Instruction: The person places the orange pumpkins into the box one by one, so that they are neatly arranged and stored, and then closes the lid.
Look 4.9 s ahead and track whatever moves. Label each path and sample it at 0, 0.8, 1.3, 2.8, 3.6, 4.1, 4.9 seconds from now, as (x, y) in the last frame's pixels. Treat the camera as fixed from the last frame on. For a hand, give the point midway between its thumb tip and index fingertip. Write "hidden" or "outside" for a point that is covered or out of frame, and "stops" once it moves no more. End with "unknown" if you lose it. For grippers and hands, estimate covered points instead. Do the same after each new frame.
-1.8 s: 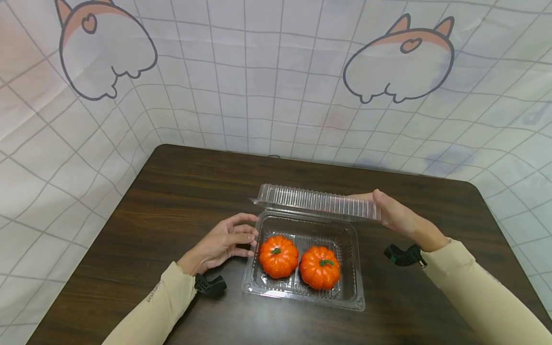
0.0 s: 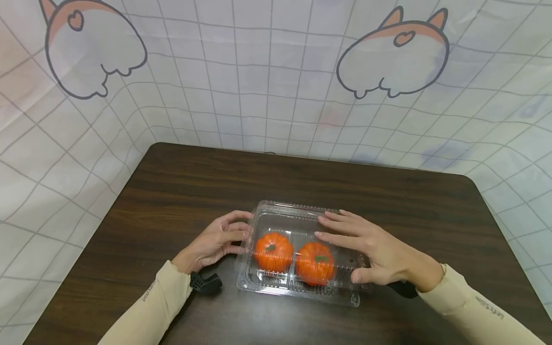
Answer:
clear plastic clamshell box: (299, 252) (301, 254) (302, 251) (302, 241) stops
left hand: (251, 223) (252, 223) (250, 222) (250, 268) stops
right hand: (333, 249) (322, 261) (322, 257) (336, 235) (357, 253) (350, 275) (351, 282)

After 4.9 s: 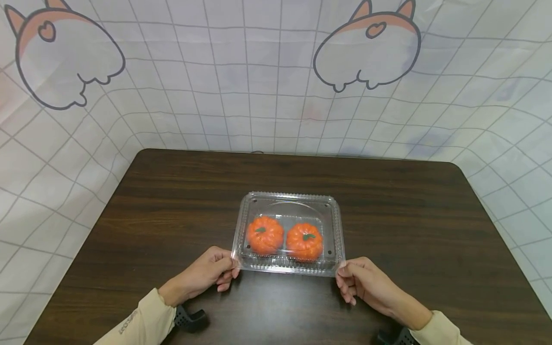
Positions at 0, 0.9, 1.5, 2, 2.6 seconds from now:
right hand: (338, 275) (337, 271) (333, 267) stops

